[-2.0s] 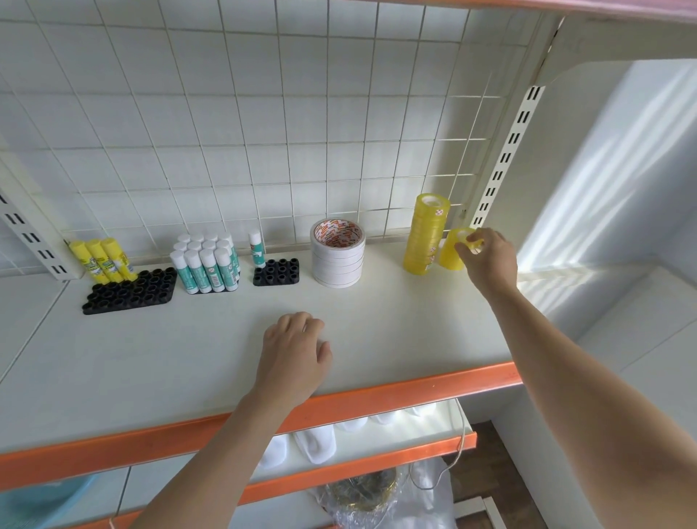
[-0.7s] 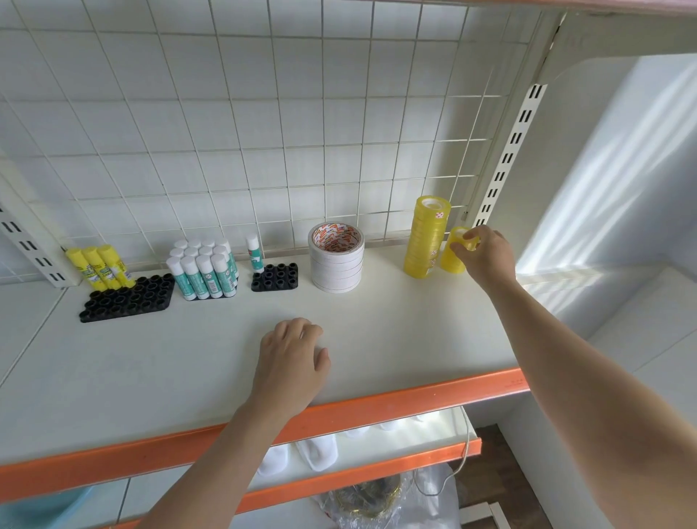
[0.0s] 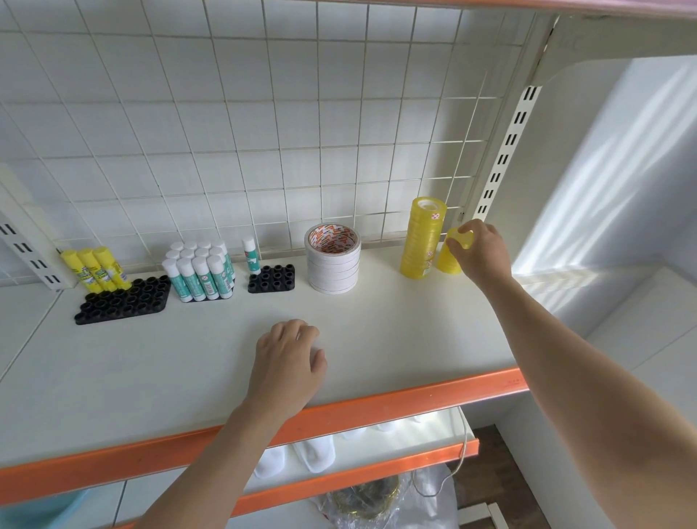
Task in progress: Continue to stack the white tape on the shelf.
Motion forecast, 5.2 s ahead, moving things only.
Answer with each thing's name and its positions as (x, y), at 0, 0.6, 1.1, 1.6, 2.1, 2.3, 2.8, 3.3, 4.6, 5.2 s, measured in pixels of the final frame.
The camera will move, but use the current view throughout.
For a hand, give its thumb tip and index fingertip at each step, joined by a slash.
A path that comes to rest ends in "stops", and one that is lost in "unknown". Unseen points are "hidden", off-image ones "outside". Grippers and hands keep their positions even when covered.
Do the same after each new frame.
left hand: (316, 353)/(312, 345) (317, 354)/(313, 346) (326, 345)/(320, 335) (303, 311)/(309, 302) unknown
right hand: (450, 240)/(460, 233) (448, 251)/(459, 236) (416, 281)/(434, 247) (355, 277)/(395, 203) unknown

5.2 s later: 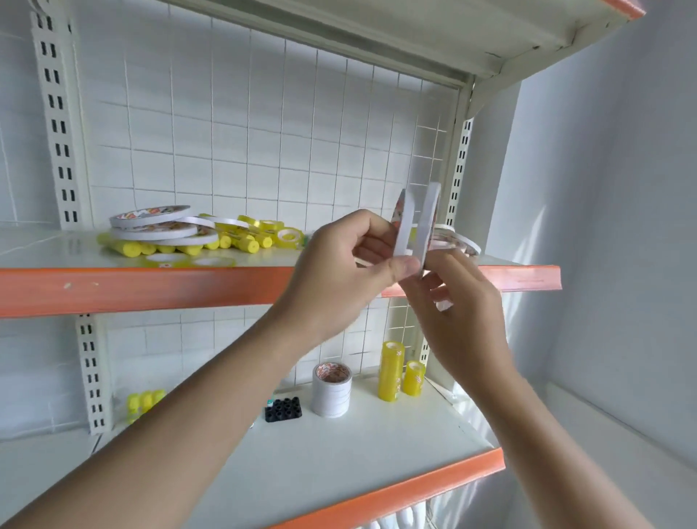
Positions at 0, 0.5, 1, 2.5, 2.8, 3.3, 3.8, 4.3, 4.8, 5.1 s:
white tape roll: (428, 224) (393, 410) (358, 445) (375, 393) (345, 371) (335, 371) stops
white tape roll: (404, 224) (345, 415) (314, 450) (327, 447) (328, 448) (328, 448) (327, 448) (328, 446) (347, 441) (367, 410)
left hand: (422, 260)/(406, 245) (361, 460)/(349, 446) (316, 476)/(313, 470) (323, 470)/(317, 453) (325, 472)/(316, 459) (323, 470)/(316, 464) (322, 471)/(316, 464) (322, 472)/(314, 460) (325, 466)/(314, 462) (321, 472)/(313, 463)
right hand: (404, 271)/(415, 283) (385, 447)/(391, 444) (364, 468)/(365, 461) (378, 406)/(381, 410) (348, 386)/(352, 386) (335, 385)/(342, 383) (333, 385)/(339, 380) (339, 426)/(339, 422) (352, 455)/(363, 449) (373, 420)/(384, 419)

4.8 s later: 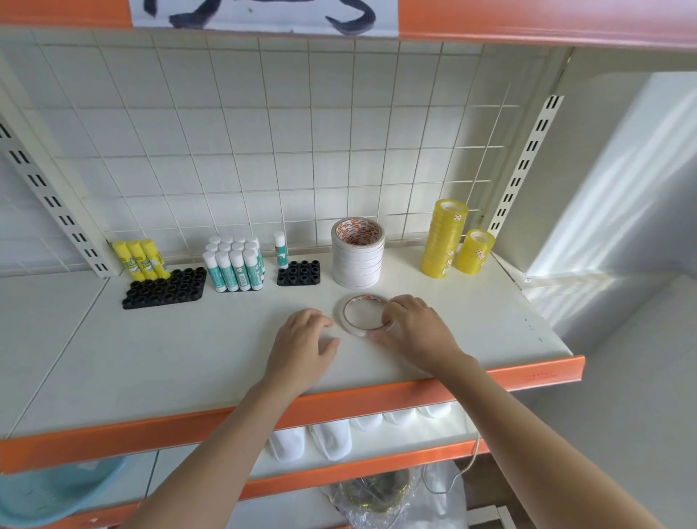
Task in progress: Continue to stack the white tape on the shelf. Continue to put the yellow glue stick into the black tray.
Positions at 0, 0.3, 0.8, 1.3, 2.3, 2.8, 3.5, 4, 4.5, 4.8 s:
white tape roll: (366, 314) (394, 284) (375, 219) (358, 228) stops
left hand: (334, 339)/(325, 330) (331, 343)/(325, 331) (333, 340)/(327, 333) (332, 340)/(326, 334) (333, 340)/(329, 328) (321, 333)/(319, 325) (129, 231)/(192, 184) unknown
right hand: (368, 332)/(387, 324) (399, 297)/(416, 297) (375, 236)/(394, 232) (357, 244)/(375, 236) (358, 250)/(365, 235) (366, 254)/(371, 219) (261, 254)/(301, 150) unknown

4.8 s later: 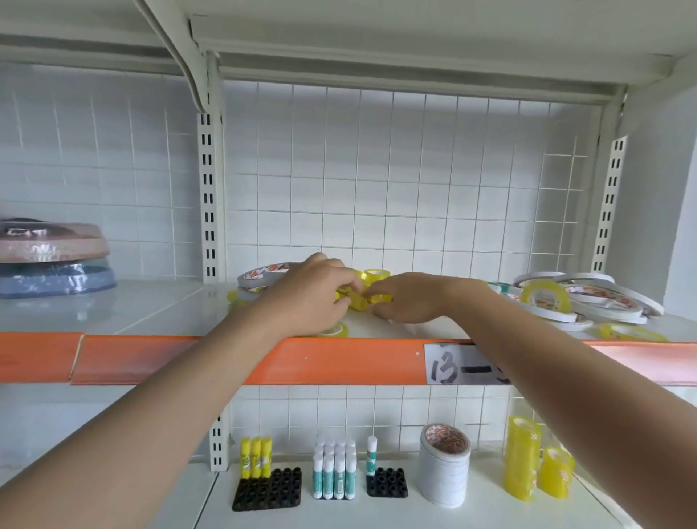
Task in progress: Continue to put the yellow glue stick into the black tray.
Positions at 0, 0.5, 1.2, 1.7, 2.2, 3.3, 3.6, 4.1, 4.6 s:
yellow glue stick: hidden hidden (365, 309) (353, 239) (258, 438) outside outside outside (255, 513)
yellow glue stick: (378, 298) (379, 302) (399, 285) (403, 250) (327, 436) (317, 523) (313, 521) outside outside
left hand: (348, 293)/(366, 288) (351, 298)/(377, 292) (356, 308)/(367, 304) (364, 223)/(359, 208) (282, 408)/(285, 388) outside/(267, 520) outside/(265, 516) outside outside
right hand: (372, 305)/(360, 299) (389, 293)/(366, 290) (396, 286)/(402, 279) (399, 236)/(424, 214) (333, 415)/(341, 383) (316, 519)/(323, 511) outside outside/(291, 526) (262, 504)/(271, 494)

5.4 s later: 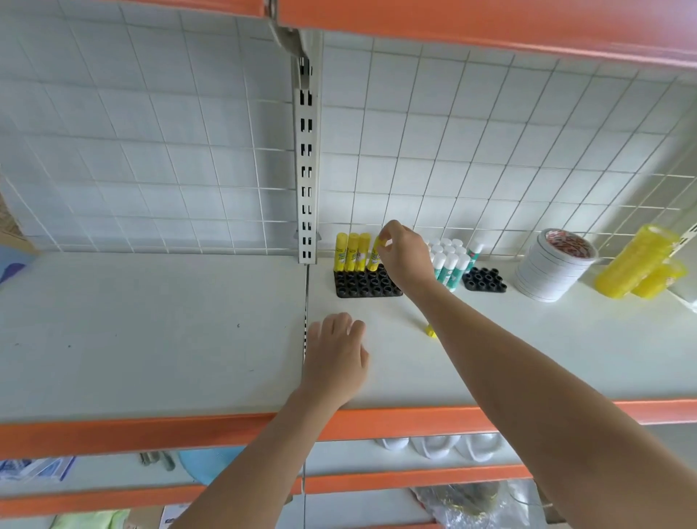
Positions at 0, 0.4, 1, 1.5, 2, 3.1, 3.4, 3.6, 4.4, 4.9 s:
yellow glue stick: (431, 330) (431, 330) (431, 330) (431, 330) (435, 315) (383, 253) stops
left hand: (354, 347)/(353, 344) (352, 350)/(352, 342) (353, 347)/(350, 345) (353, 354)/(350, 349) (355, 348)/(352, 345) (354, 347)/(354, 344) (354, 348)/(352, 343) (351, 360)/(352, 345) (387, 343)/(377, 344) outside
right hand: (385, 244)/(383, 240) (390, 245)/(378, 236) (396, 251)/(375, 233) (438, 294)/(441, 288) (425, 308)/(433, 296) (402, 249)/(391, 239) (410, 252)/(391, 240) (408, 255)/(391, 241) (448, 295)/(443, 250) outside

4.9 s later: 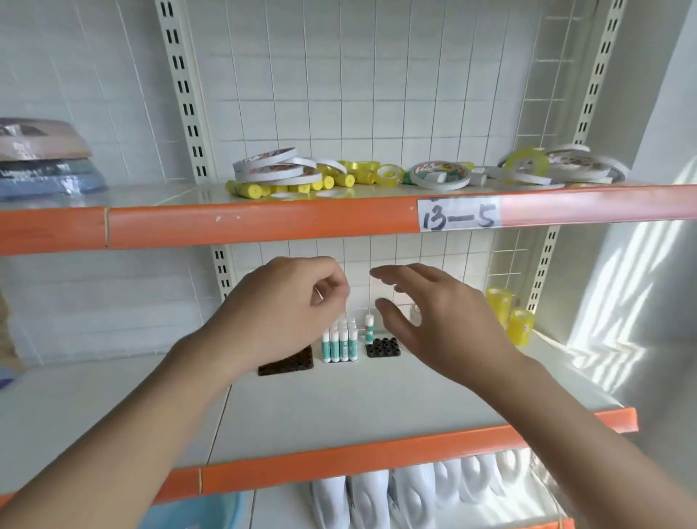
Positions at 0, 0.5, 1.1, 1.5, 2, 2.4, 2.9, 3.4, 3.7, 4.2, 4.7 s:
white tape roll: (265, 159) (272, 156) (280, 152) (273, 142) (256, 114) (250, 109) (295, 110) (375, 290) (382, 337) (388, 372) (406, 382)
white tape roll: (294, 163) (294, 163) (294, 163) (294, 163) (293, 141) (307, 116) (394, 120) (470, 274) (455, 330) (438, 365) (458, 374)
left hand: (346, 283)/(345, 296) (301, 130)/(297, 145) (263, 139)/(271, 148) (259, 131)/(262, 137) (243, 110)/(245, 115) (244, 113)/(244, 117) (308, 142)/(300, 147) (397, 332)/(397, 328) (391, 369)/(390, 368) (389, 400)/(388, 399) (405, 417)/(406, 407)
right hand: (380, 297)/(371, 269) (358, 162)/(351, 145) (312, 162)/(300, 146) (307, 162)/(295, 156) (313, 128)/(307, 138) (323, 120)/(319, 124) (396, 161)/(390, 158) (466, 307)/(461, 303) (457, 356)/(451, 354) (447, 395)/(444, 387) (466, 390)/(464, 386)

